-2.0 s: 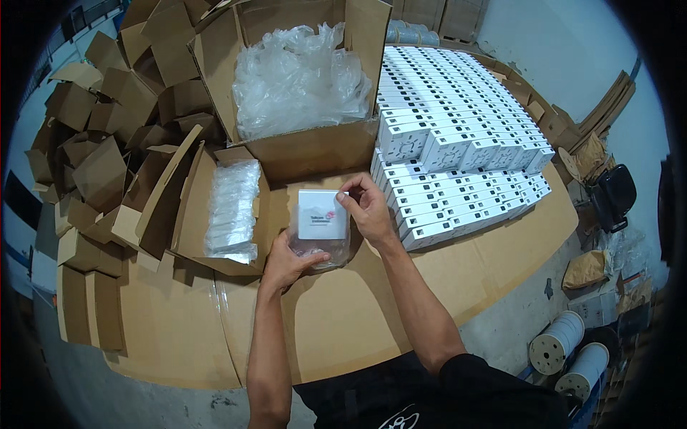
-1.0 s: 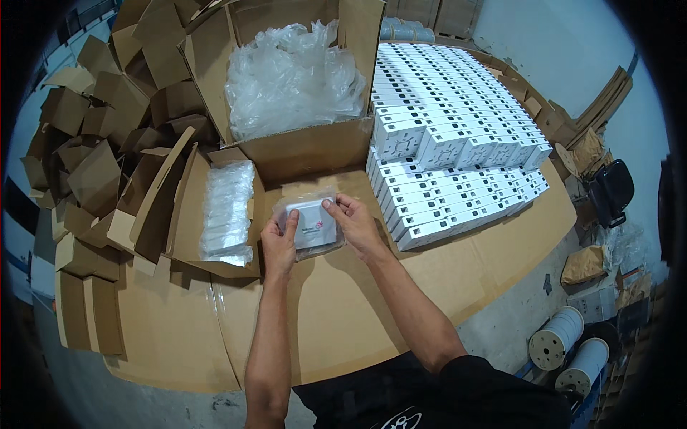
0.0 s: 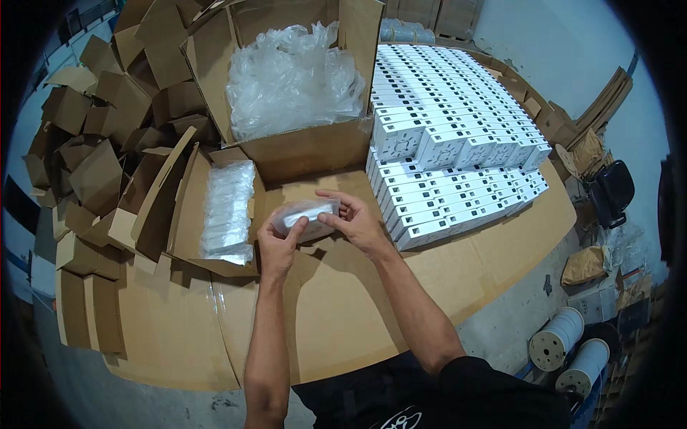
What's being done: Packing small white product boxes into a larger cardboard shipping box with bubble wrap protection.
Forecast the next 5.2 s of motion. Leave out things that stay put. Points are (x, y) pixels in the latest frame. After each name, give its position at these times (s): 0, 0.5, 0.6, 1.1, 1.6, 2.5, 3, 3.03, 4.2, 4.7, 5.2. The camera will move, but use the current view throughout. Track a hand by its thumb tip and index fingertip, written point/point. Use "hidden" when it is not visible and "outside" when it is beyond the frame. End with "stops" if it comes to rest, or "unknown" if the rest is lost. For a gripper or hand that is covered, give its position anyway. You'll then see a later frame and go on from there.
white square product box with red logo: (307, 220) (309, 223) (311, 224) (310, 222) (312, 222) (308, 220) (274, 191) (266, 194) (209, 242) (221, 242) (224, 252)
clear plastic bag: (306, 216) (308, 219) (310, 219) (309, 219) (311, 220) (308, 220) (273, 190) (266, 193) (207, 242) (219, 242) (223, 252)
left hand: (302, 216)/(299, 207) (296, 213)/(293, 216) (296, 212)/(291, 218) (293, 210)/(286, 214) (301, 219)/(290, 207) (313, 226)/(296, 205) (327, 282)/(304, 255) (326, 289)/(303, 261) (318, 328)/(298, 302) stops
right hand: (323, 210)/(317, 200) (324, 208)/(329, 210) (325, 207)/(331, 208) (329, 217)/(320, 213) (326, 211)/(321, 207) (331, 219)/(323, 205) (301, 201)/(302, 183) (293, 205)/(294, 186) (238, 240)/(202, 232) (242, 248)/(216, 240) (246, 292)/(222, 245)

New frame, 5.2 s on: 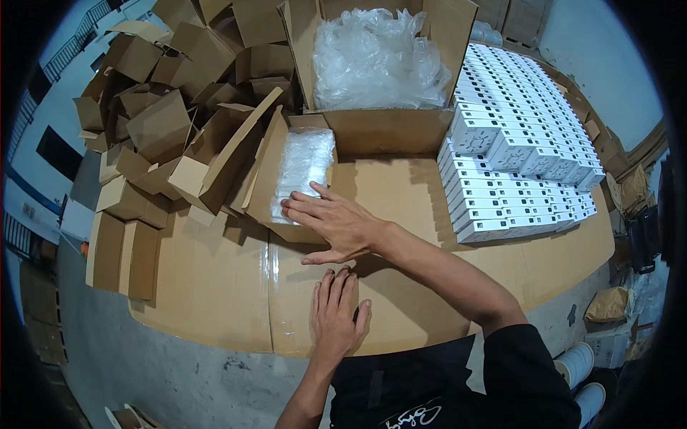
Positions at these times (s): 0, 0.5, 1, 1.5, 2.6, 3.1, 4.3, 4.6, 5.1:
small lidded cardboard box of bagged products: (295, 177) (295, 177) (299, 176) (317, 191) (375, 235) (375, 245) stops
left hand: (366, 303)/(353, 276) (345, 277)/(301, 255) (327, 203)/(248, 210) (316, 229)/(251, 209) (354, 262)/(332, 226) (357, 267)/(321, 227) (342, 268)/(323, 237) (329, 274)/(325, 240) (321, 273)/(325, 248)
right hand: (305, 258)/(288, 209) (327, 262)/(316, 204) (394, 274)/(394, 231) (393, 274)/(390, 237) (406, 256)/(422, 242) (408, 259)/(418, 252) (389, 288)/(391, 266) (393, 290)/(390, 269) (397, 292)/(391, 273)

